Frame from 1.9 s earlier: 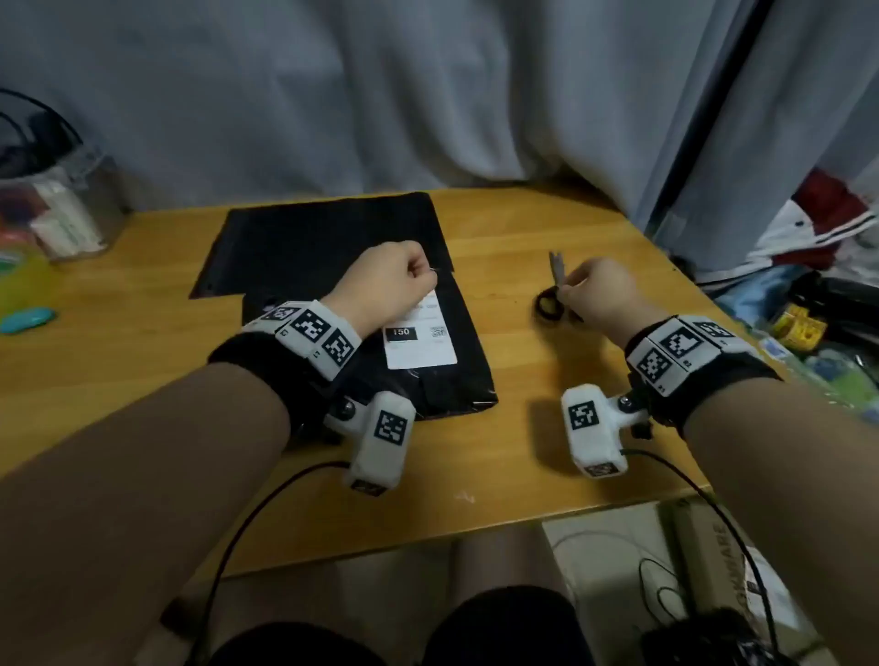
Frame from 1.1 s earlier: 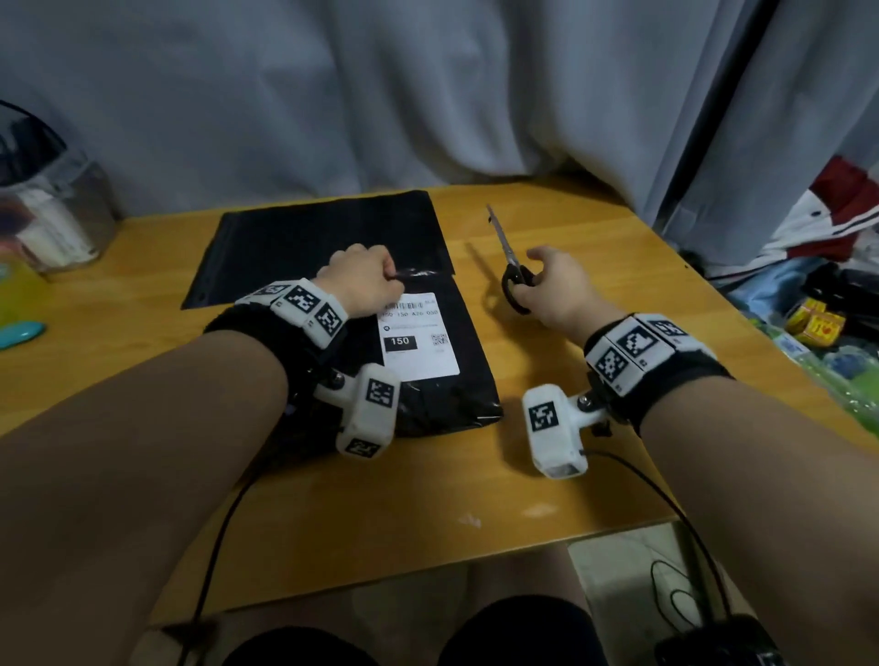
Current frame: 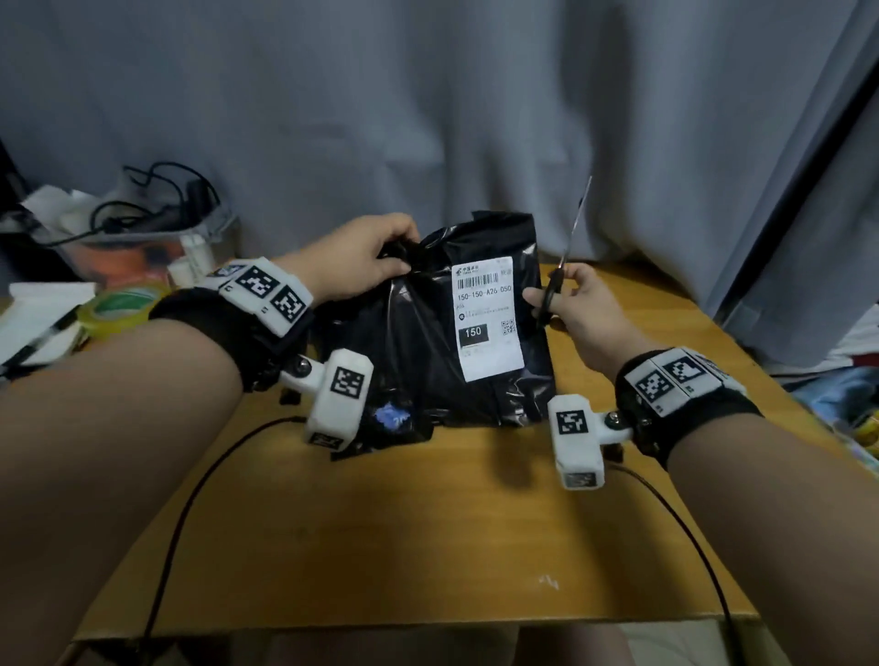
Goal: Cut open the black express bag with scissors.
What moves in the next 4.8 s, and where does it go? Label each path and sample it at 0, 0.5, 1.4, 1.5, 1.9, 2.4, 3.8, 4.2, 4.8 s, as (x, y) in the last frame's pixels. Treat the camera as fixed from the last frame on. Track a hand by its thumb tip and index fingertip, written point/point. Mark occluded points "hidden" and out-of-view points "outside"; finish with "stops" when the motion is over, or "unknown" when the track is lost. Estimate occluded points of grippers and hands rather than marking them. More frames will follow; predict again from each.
black-handled scissors: (562, 264) (557, 211) (550, 158) (544, 141) (545, 164) (590, 209) (557, 124) (529, 156) (512, 192)
black express bag with white label: (433, 330) (418, 316) (417, 269) (411, 265) (442, 287) (468, 299) (440, 286) (433, 297) (407, 301)
left hand: (408, 270)/(417, 256) (377, 261)/(402, 227) (426, 141)/(433, 140) (421, 137)/(428, 136) (461, 158)/(466, 152) (510, 179)/(513, 173) (433, 128)/(440, 127) (431, 183)/(432, 181) (427, 178)/(438, 175)
right hand: (528, 295)/(550, 274) (522, 252)/(536, 219) (531, 215)/(535, 155) (528, 202)/(536, 145) (547, 209)/(544, 148) (597, 249)/(614, 212) (507, 181)/(537, 165) (482, 213)/(505, 177) (460, 243)/(485, 210)

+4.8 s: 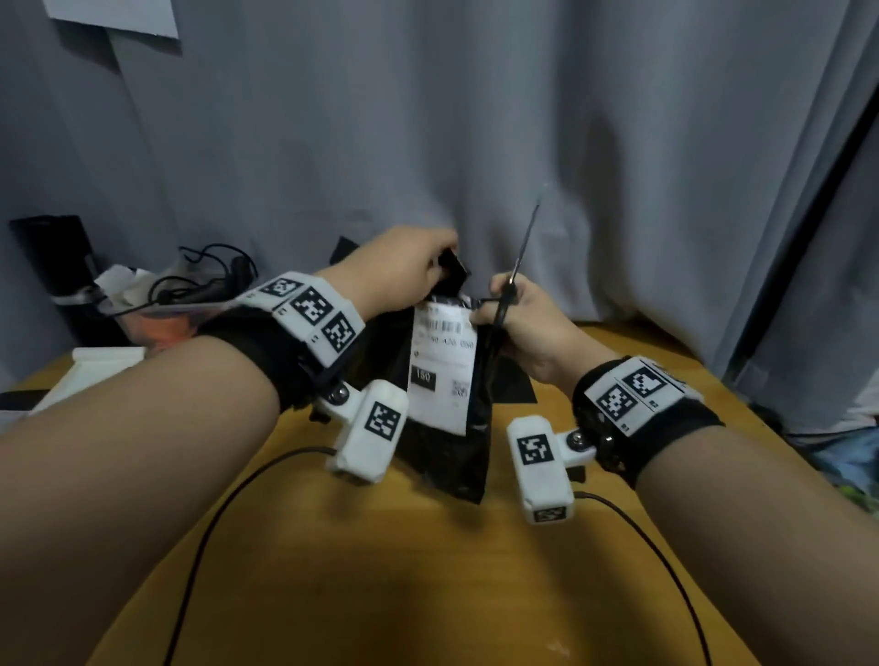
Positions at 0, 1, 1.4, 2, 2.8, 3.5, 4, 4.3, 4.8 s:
black-handled scissors: (514, 277) (533, 377) (553, 382) (605, 429) (547, 380) (522, 339) (515, 339) (504, 343) (505, 340)
black express bag with white label: (423, 373) (455, 433) (457, 445) (474, 479) (448, 446) (450, 420) (451, 420) (447, 423) (444, 418)
short black plastic scrap: hidden hidden (527, 332) (561, 439) stops
left hand: (441, 267)/(450, 263) (517, 337)/(511, 331) (513, 338)/(507, 332) (511, 412)/(527, 381) (492, 344)/(485, 344) (476, 311)/(473, 311) (478, 306)/(476, 307) (482, 316)/(478, 318) (436, 314)/(437, 315)
right hand: (470, 320)/(491, 293) (505, 403)/(546, 403) (536, 408)/(570, 404) (581, 445)/(622, 457) (536, 413)/(532, 386) (530, 359)/(518, 346) (518, 371)/(512, 352) (499, 359)/(498, 345) (510, 361)/(506, 352)

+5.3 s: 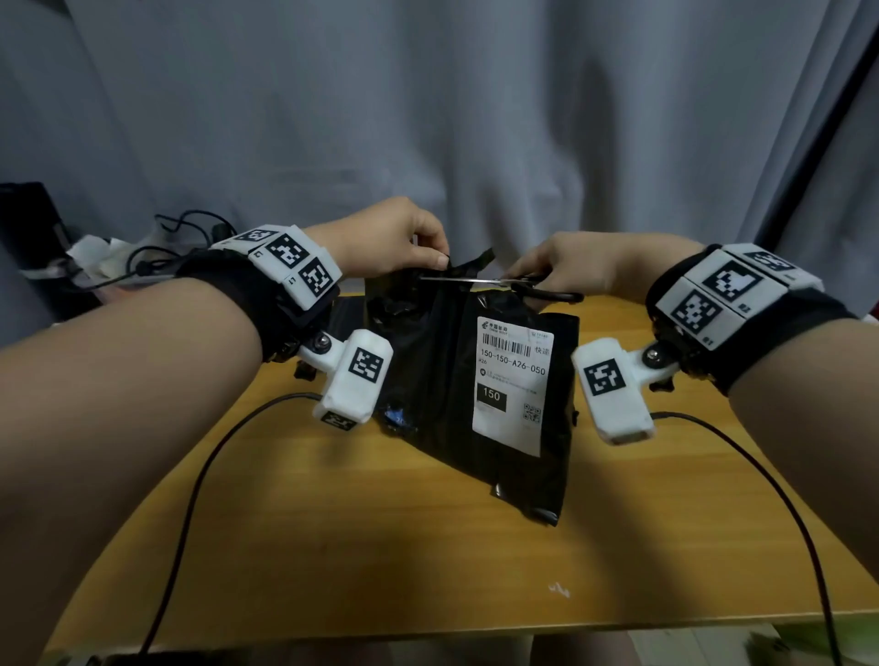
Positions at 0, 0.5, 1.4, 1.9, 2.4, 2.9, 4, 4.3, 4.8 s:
black-handled scissors: (505, 284) (498, 293) (505, 297) (483, 295) (475, 299) (478, 297) (434, 288) (427, 286) (516, 301)
black express bag with white label: (470, 378) (469, 381) (470, 381) (466, 384) (471, 389) (473, 390) (464, 397) (466, 397) (484, 405)
left hand: (445, 261)/(441, 263) (452, 266)/(451, 268) (444, 260)/(440, 262) (447, 263)/(443, 261) (437, 277)/(439, 264) (426, 287)/(427, 282) (421, 254)/(422, 254) (426, 249)/(423, 247) (433, 232)/(426, 246)
right hand: (519, 306)/(496, 290) (520, 310)/(500, 297) (524, 307)/(516, 302) (500, 305)/(497, 298) (490, 304)/(483, 293) (498, 306)/(491, 296) (420, 328)/(449, 303) (416, 322)/(448, 299) (499, 338)/(530, 330)

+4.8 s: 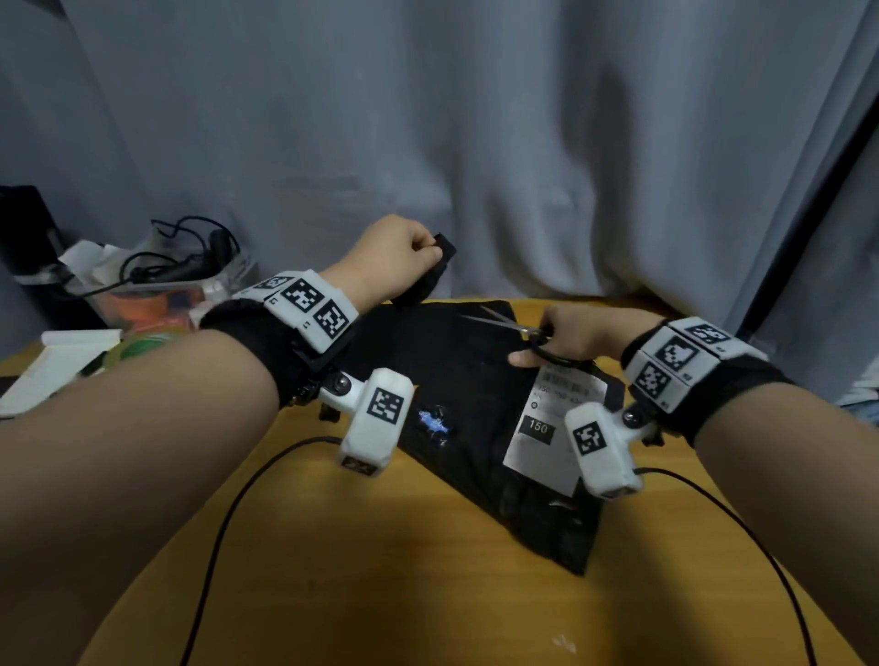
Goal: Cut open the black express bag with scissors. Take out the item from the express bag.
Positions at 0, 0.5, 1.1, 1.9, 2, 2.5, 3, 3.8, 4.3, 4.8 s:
black-handled scissors: (526, 332) (696, 368) (671, 408) (642, 447) stops
black express bag with white label: (488, 433) (488, 433) (536, 464) (406, 445) (404, 458) (391, 465) (372, 454) (396, 447) (428, 420) (464, 412)
long black plastic strip: (430, 271) (619, 341) (539, 386) stops
pair of blue and white pouches: hidden hidden hidden (438, 425) (438, 425) (416, 444) (378, 412) (376, 351) (582, 317) (594, 342)
left hand: (436, 248)/(429, 262) (623, 327)/(611, 317) (560, 424)/(535, 395) (412, 367)/(404, 397) (427, 377)/(388, 413) (399, 473)/(395, 388) (376, 415)/(367, 373) (350, 359)/(353, 339) (408, 359)/(395, 298) (462, 344)/(468, 316)
right hand: (506, 361)/(539, 354) (660, 388)/(702, 401) (667, 404)/(665, 397) (487, 390)/(482, 387) (469, 420)/(465, 415) (450, 407)/(458, 432) (417, 378)/(419, 373) (446, 293)/(457, 297) (642, 291)/(652, 303) (626, 343)/(632, 338)

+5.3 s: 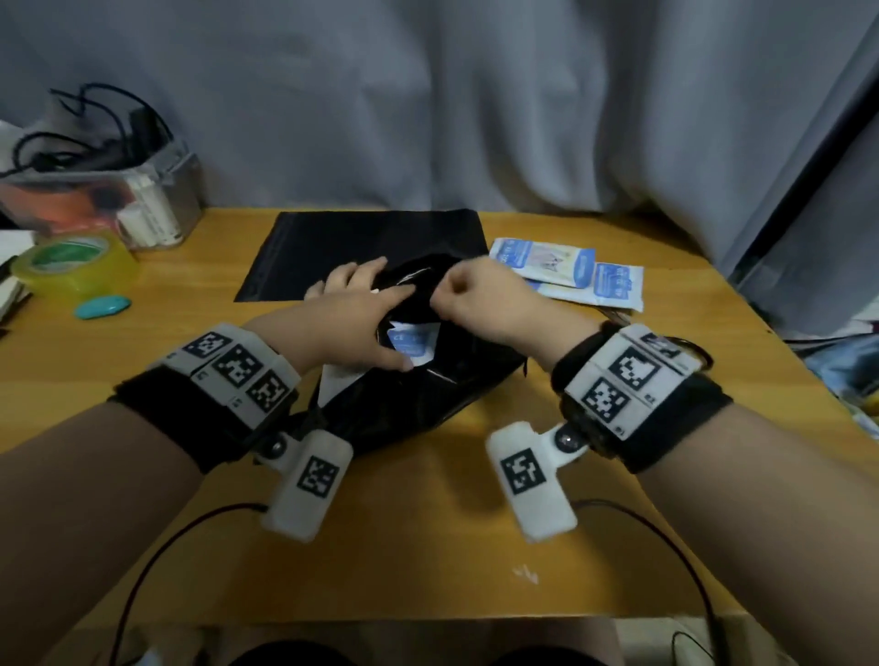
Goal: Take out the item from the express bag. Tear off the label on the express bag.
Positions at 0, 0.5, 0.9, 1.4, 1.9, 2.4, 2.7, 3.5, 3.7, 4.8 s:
black express bag with white label: (419, 364) (395, 356) (388, 312) (413, 292) (419, 287) (418, 321) (416, 328) (417, 278) (412, 267) (341, 364)
blue and white cat pouch: (412, 341) (400, 341) (368, 264) (464, 163) (566, 173) (587, 239) (572, 251) hidden hidden (570, 262)
left hand: (410, 363)/(414, 283) (401, 382)/(360, 267) (350, 205)/(343, 193) (340, 192)/(331, 188) (321, 213)/(301, 190) (330, 254)/(315, 242) (333, 236)/(315, 234) (330, 253)/(330, 305) (333, 279)/(337, 287) (373, 410)/(354, 355)
right hand: (434, 293)/(436, 307) (408, 345)/(428, 347) (400, 292)/(401, 285) (497, 198)/(505, 196) (604, 184)/(611, 198) (596, 248)/(610, 248) (553, 254)/(573, 249) (450, 208)/(450, 215) (461, 187)/(459, 211) (415, 342)/(419, 318)

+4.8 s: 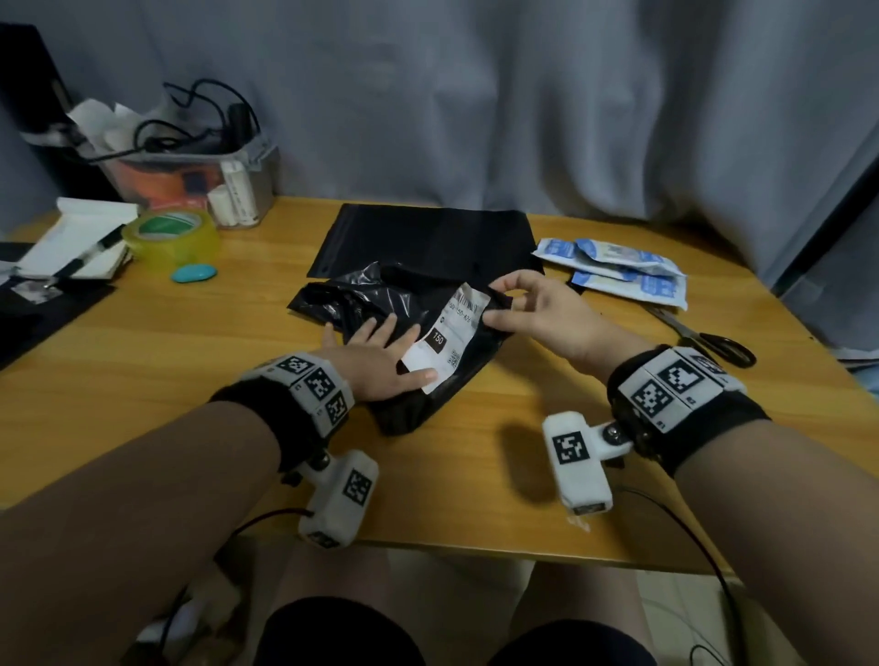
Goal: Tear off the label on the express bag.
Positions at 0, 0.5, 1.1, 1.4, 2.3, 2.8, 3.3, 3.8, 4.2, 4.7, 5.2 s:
black express bag with white label: (412, 332) (434, 338) (448, 313) (446, 307) (445, 301) (445, 305) (446, 301) (451, 302) stops
left hand: (437, 376)/(417, 329) (444, 382)/(430, 328) (465, 375)/(453, 322) (464, 367)/(439, 313) (465, 363)/(461, 358) (468, 357)/(463, 358) (472, 361)/(464, 356) (461, 346)/(458, 354) (457, 345)/(446, 328) (450, 368)/(421, 307) (450, 372)/(421, 305)
right hand: (484, 314)/(487, 295) (494, 294)/(490, 278) (501, 272)/(502, 260) (471, 360)/(467, 342) (462, 359)/(460, 360) (479, 359)/(472, 359) (478, 360)/(474, 357) (461, 359)/(468, 358) (460, 359)/(464, 360) (455, 352)/(457, 355) (455, 344)/(467, 345)

